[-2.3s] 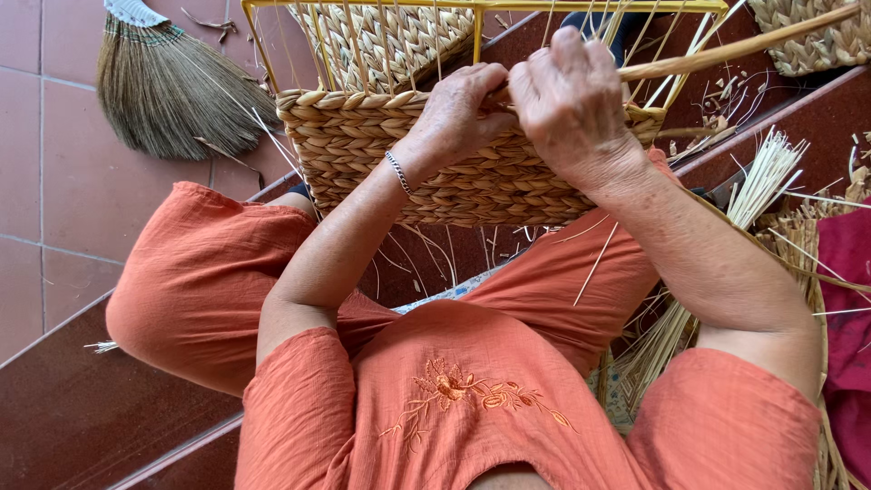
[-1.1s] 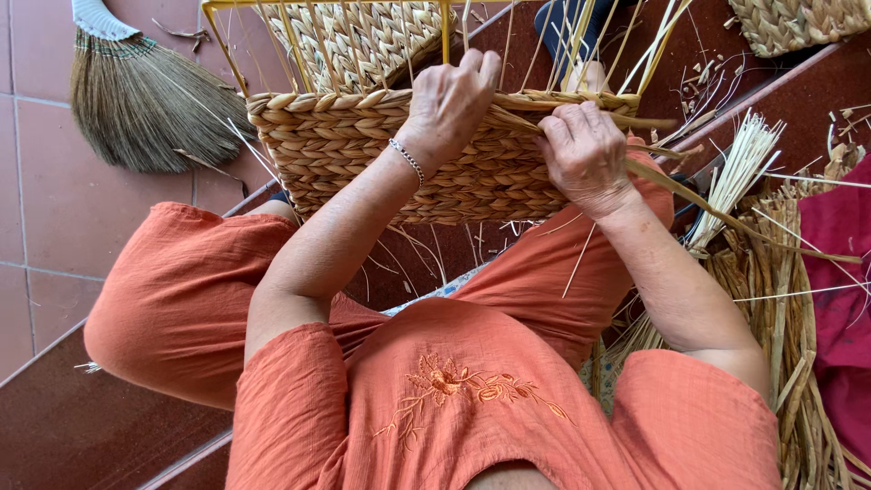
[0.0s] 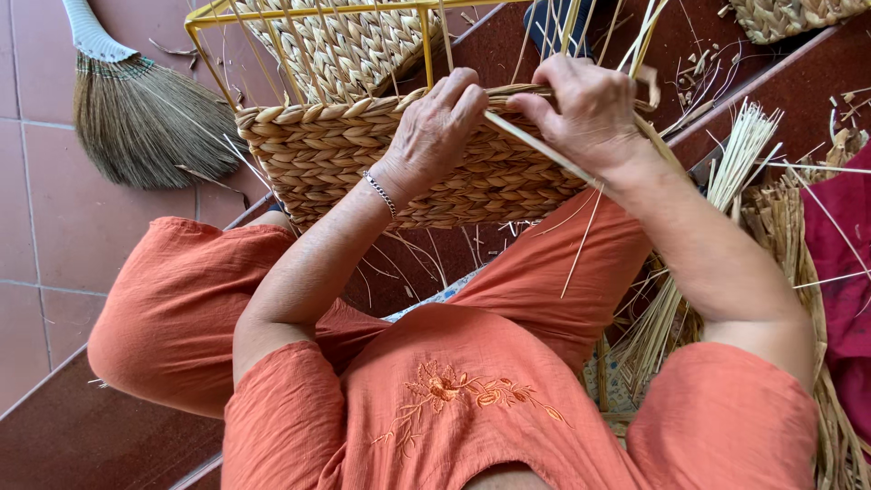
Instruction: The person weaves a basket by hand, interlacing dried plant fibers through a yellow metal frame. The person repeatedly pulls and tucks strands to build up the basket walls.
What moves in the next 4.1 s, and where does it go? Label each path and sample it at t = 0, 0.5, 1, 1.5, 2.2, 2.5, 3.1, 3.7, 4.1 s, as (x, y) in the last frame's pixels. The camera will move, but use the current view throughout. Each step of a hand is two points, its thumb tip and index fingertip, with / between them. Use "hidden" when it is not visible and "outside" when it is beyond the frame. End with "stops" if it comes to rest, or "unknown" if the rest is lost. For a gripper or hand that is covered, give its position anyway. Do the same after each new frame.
long tan dried fiber strand: (640, 88) (529, 114) (557, 102) (559, 81) (665, 95) (563, 94) (557, 91) (706, 160) (685, 108)
tan dried fiber strand: (572, 163) (529, 132) (641, 205) (609, 190) (559, 162) (568, 152) (574, 164) (527, 115) (633, 122)
thin pale reed strip: hidden hidden hidden hidden hidden hidden (854, 216) (408, 231) (459, 253)
left hand: (476, 106)/(474, 102) (487, 74)/(464, 32) (476, 110)/(519, 70) (503, 100)/(512, 97) (491, 99)/(486, 99) (477, 50)/(474, 28) (456, 64)/(457, 56) (482, 93)/(482, 95) (483, 112)/(484, 108)
right hand: (511, 103)/(544, 87) (523, 136)/(552, 113) (586, 102)/(598, 97) (582, 73)/(589, 69) (525, 92)/(565, 92) (637, 124)/(660, 119) (781, 179)/(783, 182) (561, 107)/(577, 115) (512, 84)/(539, 90)

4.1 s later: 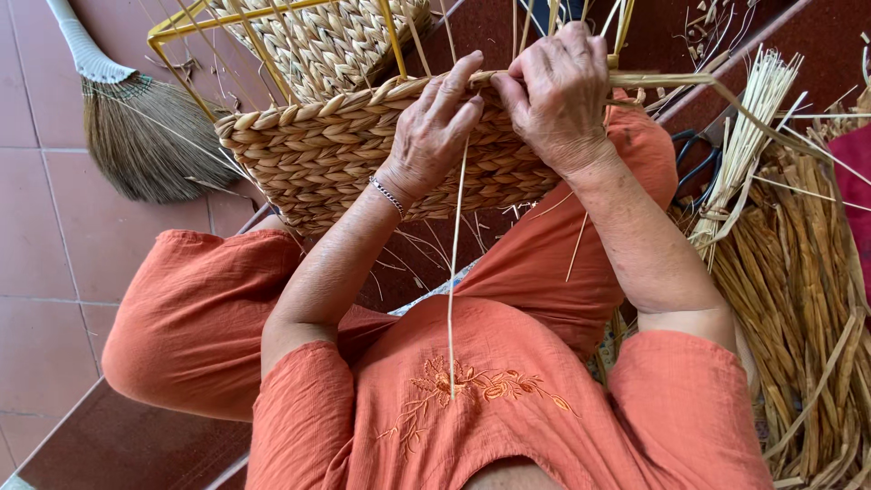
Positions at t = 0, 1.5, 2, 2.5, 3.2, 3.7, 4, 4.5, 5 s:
woven basket on yellow metal frame: (401, 136) (404, 119) (401, 111) (390, 118) (393, 116) (395, 114) (393, 115) (384, 109) (399, 100)
long tan dried fiber strand: (680, 82) (672, 101) (681, 62) (727, 147) (787, 81) (803, 65) (783, 46) (766, 91) (637, 71)
tan dried fiber strand: (626, 102) (574, 129) (556, 102) (540, 88) (573, 48) (798, 101) (777, 98) (717, 96) (785, 130)
thin pale reed strip: (456, 252) (589, 81) hidden hidden hidden (590, 79) (569, 120) (588, 103) (608, 85)
left hand: (468, 105)/(468, 101) (540, 84)/(523, 66) (519, 70)/(514, 54) (503, 38)/outside (519, 83)/(542, 23) (525, 54)/(526, 44) (511, 64)/(512, 70) (508, 9)/outside (562, 78)/(586, 22)
right hand: (495, 73)/(523, 77) (584, 55)/(590, 47) (547, 62)/(556, 51) (554, 59)/(573, 58) (597, 31)/(615, 30) (588, 50)/(606, 33) (540, 41)/(583, 25) (568, 79)/(587, 61) (624, 86)/(633, 63)

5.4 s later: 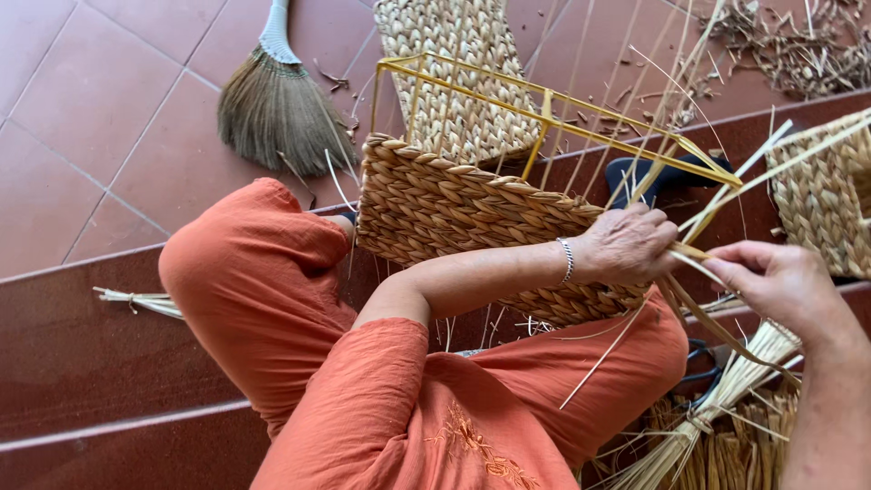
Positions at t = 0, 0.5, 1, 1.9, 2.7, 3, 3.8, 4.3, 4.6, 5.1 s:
woven basket on yellow metal frame: (510, 211) (506, 203) (510, 203) (515, 205) (511, 202) (505, 198) (506, 198) (507, 195) (510, 194) (494, 195)
long tan dried fiber strand: (694, 253) (812, 290) (823, 342) outside (869, 303) outside outside stops
tan dried fiber strand: (721, 327) (794, 326) (826, 366) (854, 363) (724, 308) (818, 352) (738, 205) (689, 159) (687, 155) (705, 164)
thin pale reed strip: (701, 268) (656, 284) hidden hidden hidden hidden hidden (701, 183) (709, 183) (722, 205)
left hand: (670, 259)/(663, 242) (635, 227)/(640, 224) (655, 195)/(669, 155) (671, 239)/(660, 225) (661, 206)/(656, 204) (664, 189)/(671, 152) (686, 215)/(677, 210) (675, 201)/(669, 184) (676, 201)/(670, 184) (685, 199)/(676, 181)
right hand: (711, 266)/(711, 258) (657, 222)/(688, 228) (677, 272)/(713, 264) (735, 211)/(746, 226) (678, 218)/(703, 230) (697, 253)/(728, 254) (781, 208)/(782, 201) (705, 183)/(707, 181) (718, 179)/(700, 174) (680, 246)/(687, 254)

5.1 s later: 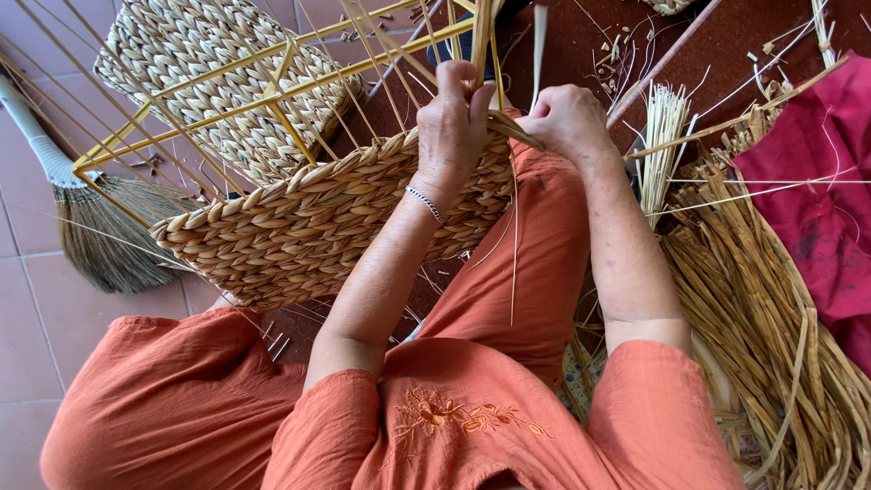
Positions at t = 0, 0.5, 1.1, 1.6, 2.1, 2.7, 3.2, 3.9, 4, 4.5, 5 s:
woven basket on yellow metal frame: (329, 188) (335, 188) (329, 181) (326, 175) (336, 171) (341, 172) (338, 170) (344, 177) (344, 177) (336, 181) (346, 180)
long tan dried fiber strand: (701, 133) (701, 133) (701, 133) (701, 133) (701, 133) (662, 46) (617, 8) (482, 56) (468, 36) (438, 123) (391, 172)
tan dried fiber strand: (482, 34) (478, 20) outside (569, 28) (409, 180) (391, 181) (461, 202) (499, 179) (509, 178) (511, 182) (524, 189)
left hand: (489, 80)/(469, 69) (489, 97)/(491, 102) (447, 141)/(457, 133) (453, 158)/(460, 145) (490, 95)/(500, 83) (474, 97)/(485, 81) (491, 134)/(505, 106) (506, 70)/(448, 2) (506, 65)/outside (429, 181)/(440, 176) (302, 181)/(306, 187)
right hand: (529, 117)/(539, 121) (516, 39)/(491, 28) (533, 13)/(520, 39) outside (489, 163)/(493, 128) (529, 84)/(525, 69) (513, 63)/(513, 57) (515, 61)/(497, 73) (509, 67)/(499, 72) (483, 86)/(490, 59) (490, 80)/(497, 56)

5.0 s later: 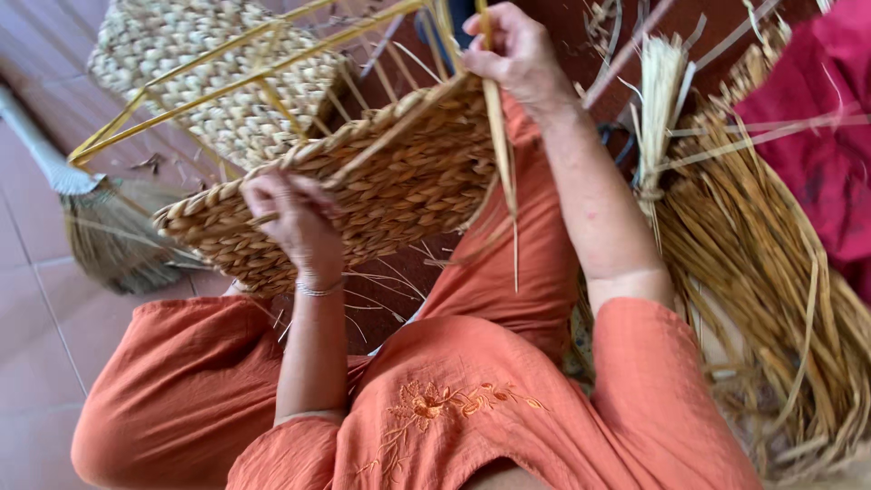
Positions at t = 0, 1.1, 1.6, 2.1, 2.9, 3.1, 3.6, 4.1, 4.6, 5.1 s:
woven basket on yellow metal frame: (320, 170) (349, 167) stops
long tan dried fiber strand: (361, 157) (380, 176) stops
tan dried fiber strand: (504, 163) (522, 144) stops
flat golden dried fiber strand: hidden (701, 212) (713, 182) (739, 88) (811, 97) (739, 61) (464, 217) (438, 90) (479, 108) (582, 121)
left hand: (279, 176)/(283, 182) (356, 197)/(356, 202) (368, 205)/(367, 208) (367, 207)/(367, 210) (383, 201)/(383, 202) (422, 181)/(425, 177) (218, 164)/(250, 158) (422, 110)/(420, 94) (505, 23)/(495, 12) (465, 62)/(455, 2)
right hand: (461, 54)/(466, 29) (706, 206)/(702, 205) (711, 205)/(712, 198) (729, 107)/(727, 121) (830, 61)/(796, 79) (743, 85)/(720, 86) (544, 105)/(541, 104) (523, 30)/(517, 23) (495, 111)/(480, 95) (562, 40)/(554, 36)

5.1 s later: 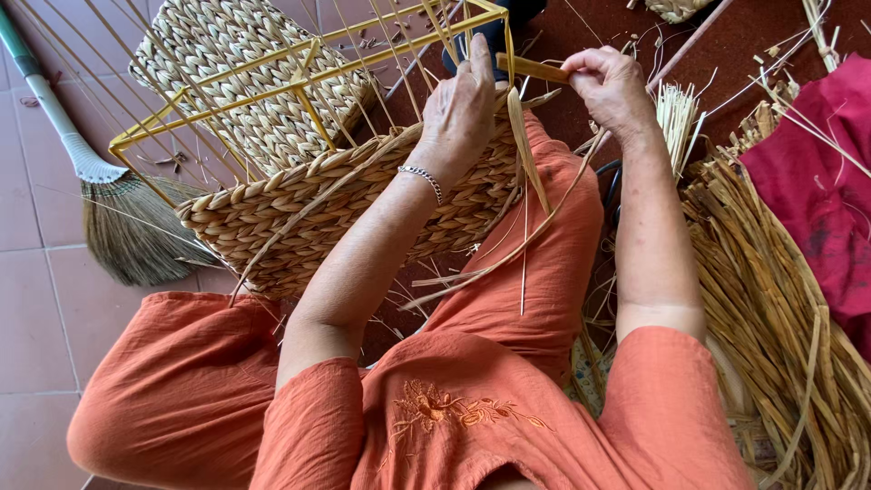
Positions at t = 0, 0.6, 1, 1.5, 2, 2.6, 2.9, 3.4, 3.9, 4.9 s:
tan dried fiber strand: (531, 163) (531, 163) (531, 163) (516, 143) (397, 217) (438, 171) (433, 211) (441, 171) (437, 163) (372, 78)
flat golden dried fiber strand: (585, 157) (536, 65) (438, 118) (422, 138) (399, 235) (397, 160) (386, 167) (436, 124) (435, 129) (285, 159)
left hand: (474, 89)/(468, 33) (403, 128)/(400, 132) (307, 226)/(304, 226) (373, 181)/(367, 161) (450, 88)/(458, 85) (473, 77)/(469, 62) (444, 133)/(465, 129) (390, 136)/(398, 111) (398, 150)/(399, 120) (462, 59)/(449, 41)
right hand: (572, 77)/(563, 72) (542, 60)/(548, 60) (522, 68)/(527, 64) (512, 150)/(513, 117) (538, 105)/(520, 105) (487, 87)/(487, 76) (479, 90)/(476, 78) (473, 94)/(478, 94) (467, 64)/(476, 53) (474, 86)/(470, 83)

